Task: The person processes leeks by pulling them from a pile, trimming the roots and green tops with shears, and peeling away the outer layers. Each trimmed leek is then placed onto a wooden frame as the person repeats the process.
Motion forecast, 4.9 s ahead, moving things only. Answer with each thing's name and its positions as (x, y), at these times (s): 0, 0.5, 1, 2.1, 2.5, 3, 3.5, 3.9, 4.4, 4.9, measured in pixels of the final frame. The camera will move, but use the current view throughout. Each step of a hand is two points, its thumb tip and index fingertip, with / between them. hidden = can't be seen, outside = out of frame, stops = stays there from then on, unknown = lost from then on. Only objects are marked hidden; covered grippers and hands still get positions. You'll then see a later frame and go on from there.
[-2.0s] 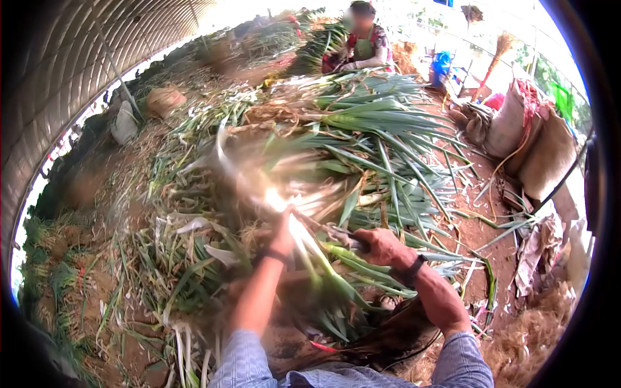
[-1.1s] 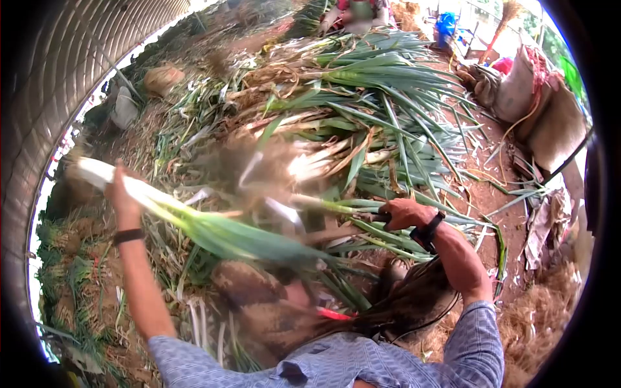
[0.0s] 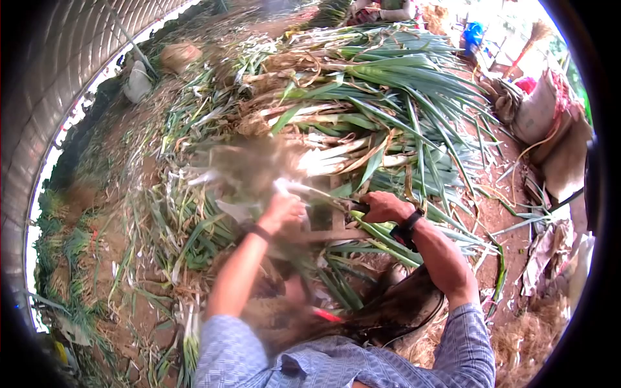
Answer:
black-handled metal trimming tool: (349, 206) (359, 199) (342, 205) (340, 210) (335, 218) (342, 227) (373, 210) (382, 206) (387, 197) (408, 196)
single slender leek: (338, 204) (339, 199) (340, 220) (311, 247) (301, 246) (256, 262) (105, 223) (106, 269) hidden hidden
handful of thick leeks: hidden hidden hidden hidden hidden hidden hidden hidden (350, 162) (365, 164)
left hand: (297, 196)/(300, 199) (306, 186)/(306, 185) (318, 204)/(319, 202) (302, 196)/(308, 203) (296, 203)/(296, 214) (234, 177)/(244, 189) (48, 179)/(55, 178) (114, 270)/(102, 266) (298, 179)/(284, 153) (347, 170)/(344, 149)
right hand: (357, 219)/(365, 210) (370, 215)/(366, 200) (358, 219)/(353, 207) (356, 225)/(346, 211) (350, 228)/(344, 215) (357, 239)/(349, 222) (384, 222)/(378, 210) (390, 222)/(392, 213) (395, 216)/(397, 205) (415, 209)/(418, 206)

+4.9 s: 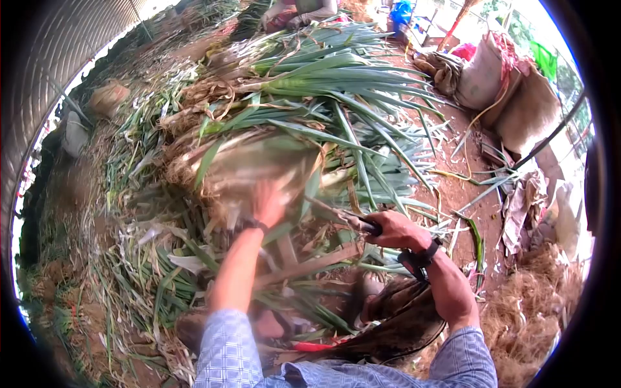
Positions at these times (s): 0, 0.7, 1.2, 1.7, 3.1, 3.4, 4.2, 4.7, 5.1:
black-handled metal trimming tool: (355, 222) (339, 251) (319, 263) (310, 258) (331, 258) (332, 263) (309, 258) (294, 241) (311, 249)
handful of thick leeks: (301, 192) (254, 257) (260, 251) (255, 246) (280, 274) (288, 266) (281, 275) (286, 267) (284, 270)
pair of long leeks: hidden (261, 241) (271, 229) stops
leek with fanned blue-green leaves: hidden (276, 225) (254, 212) stops
left hand: (284, 201)/(275, 180) (195, 256)/(192, 235) (227, 245)/(221, 243) (225, 241)/(220, 234) (253, 254)/(251, 260) (243, 250)/(241, 250) (247, 241)/(248, 240) (258, 229)/(258, 230) (251, 234)/(248, 234)
right hand: (366, 235)/(369, 229) (354, 265)/(346, 249) (341, 276)/(337, 261) (330, 269)/(327, 255) (347, 274)/(342, 257) (348, 276)/(344, 261) (324, 268)/(318, 254) (307, 252)/(306, 240) (324, 263)/(324, 251)

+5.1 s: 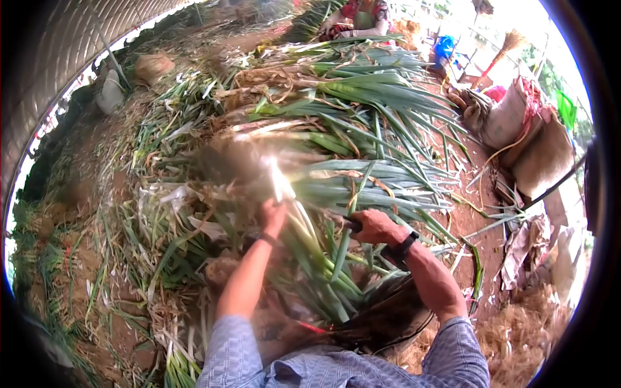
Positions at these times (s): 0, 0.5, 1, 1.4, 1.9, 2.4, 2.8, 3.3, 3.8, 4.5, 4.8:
black-handled metal trimming tool: (342, 221) (351, 248) (347, 258) (351, 249) (339, 246) (339, 208) (331, 206) (319, 245) (322, 265) (306, 243) (300, 219)
handful of thick leeks: (309, 242) (312, 251) (310, 251) (300, 244) (287, 230) (291, 228) (288, 237) (264, 242) (235, 242) (209, 223) (198, 230)
left hand: (286, 205)/(282, 205) (289, 220)/(276, 201) (294, 220)/(294, 221) (278, 191)/(285, 190) (281, 170)/(295, 172) (275, 169)/(280, 165) (259, 172)/(277, 170) (259, 170)/(258, 168) (196, 141)/(195, 145) (184, 122)/(210, 115) (172, 131)/(197, 129)
right hand: (351, 235)/(352, 226) (368, 259)/(363, 248) (369, 267)/(362, 258) (367, 260)/(359, 248) (356, 255)/(350, 247) (351, 221)/(352, 209) (342, 219)/(344, 210) (340, 254)/(335, 243) (342, 278)/(334, 268) (325, 252)/(320, 242) (316, 234)/(312, 214)

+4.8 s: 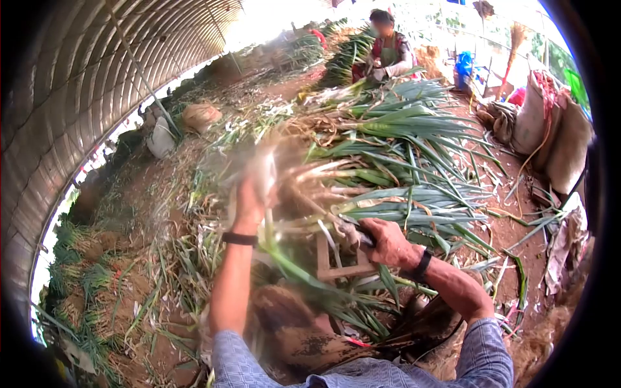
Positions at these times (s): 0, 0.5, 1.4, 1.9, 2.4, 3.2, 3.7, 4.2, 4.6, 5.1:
black-handled metal trimming tool: (349, 232) (340, 230) (358, 234) (365, 264) (373, 236) (390, 229) (410, 245) (401, 259) (398, 247) (406, 251)
handful of thick leeks: (269, 242) (298, 257) (318, 259) (267, 239) (145, 232) hidden hidden hidden hidden hidden
pair of long leeks: (325, 220) (325, 220) (325, 220) (325, 220) (325, 220) (344, 210) (369, 233) (364, 241) (352, 239) (345, 234)
left hand: (249, 168)/(268, 166) (228, 178)/(259, 172) (309, 218)/(309, 217) (203, 175)/(213, 179) (150, 221)/(146, 222) (339, 220)/(338, 207) (371, 260)/(382, 249) (345, 253)/(343, 252) (336, 239)/(339, 239) (319, 231)/(323, 230)
right hand: (362, 243)/(359, 228) (356, 245)/(351, 227) (366, 246)/(364, 235) (384, 268)/(379, 262) (385, 246)/(384, 241) (399, 240)/(401, 232) (422, 254)/(421, 245) (414, 264)/(413, 256) (408, 257)/(408, 248) (416, 261)/(415, 253)

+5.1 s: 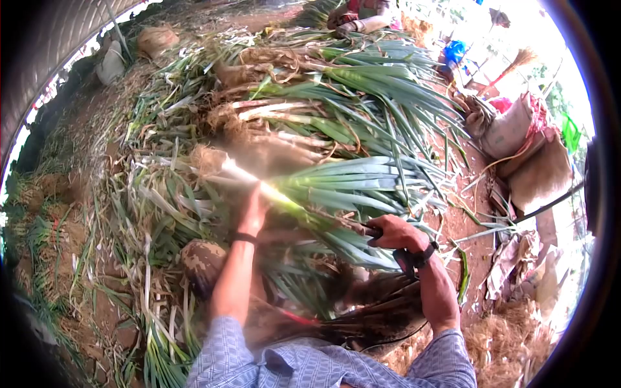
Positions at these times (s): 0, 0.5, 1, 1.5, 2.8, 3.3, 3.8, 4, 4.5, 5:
black-handled metal trimming tool: (359, 229) (351, 225) (354, 218) (342, 209) (330, 197) (342, 194) (350, 210) (344, 194) (334, 189) (325, 184)
pair of long leeks: (289, 204) (292, 192) (295, 190) (306, 192) (328, 211) (322, 203) (302, 187) (313, 202) (312, 215) (314, 219)
left hand: (257, 184)/(262, 183) (269, 164)/(268, 168) (275, 167)/(275, 172) (279, 174)/(287, 176) (307, 189)/(315, 193) (290, 177)/(297, 177) (264, 148)/(274, 149) (284, 156)/(288, 157) (285, 171)/(287, 170) (282, 169)/(292, 172)
right hand: (370, 245)/(369, 233) (367, 237)/(366, 227) (365, 229)/(367, 220) (353, 220)/(354, 212) (341, 208)/(341, 200) (349, 208)/(351, 200) (359, 222)/(362, 212) (353, 209)/(353, 199) (343, 203)/(345, 193) (333, 196)/(336, 190)

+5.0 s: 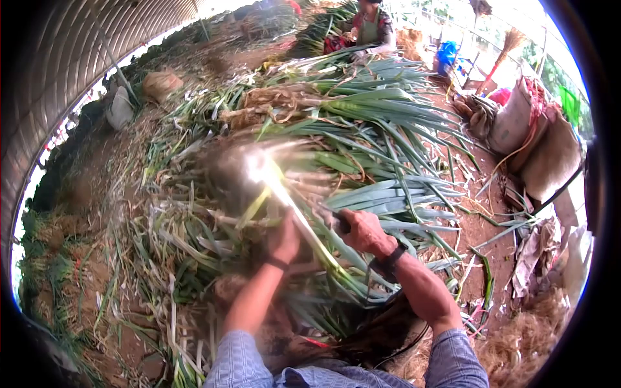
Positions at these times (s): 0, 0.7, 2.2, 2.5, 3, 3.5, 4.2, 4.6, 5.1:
black-handled metal trimming tool: (330, 218) (313, 224) (330, 219) (333, 226) (338, 244) (325, 228) (327, 231) (351, 241) (337, 243)
pair of long leeks: (322, 252) (322, 258) (309, 263) (312, 257) (291, 249) (295, 274) (290, 274) (170, 242) (138, 328)
left hand: (290, 207)/(301, 209) (295, 209)/(304, 212) (260, 201)/(297, 217) (274, 196)/(294, 209) (241, 195)/(254, 207) (240, 219)/(281, 241) (229, 224)/(260, 234) (89, 193)/(113, 193) (118, 264)/(119, 268)
right hand: (339, 229)/(341, 223) (330, 233)/(331, 224) (338, 228)/(339, 217) (346, 238)/(346, 227) (350, 256)/(350, 243) (337, 241)/(336, 222) (340, 243)/(344, 233) (363, 253)/(365, 245) (354, 251)/(354, 244)

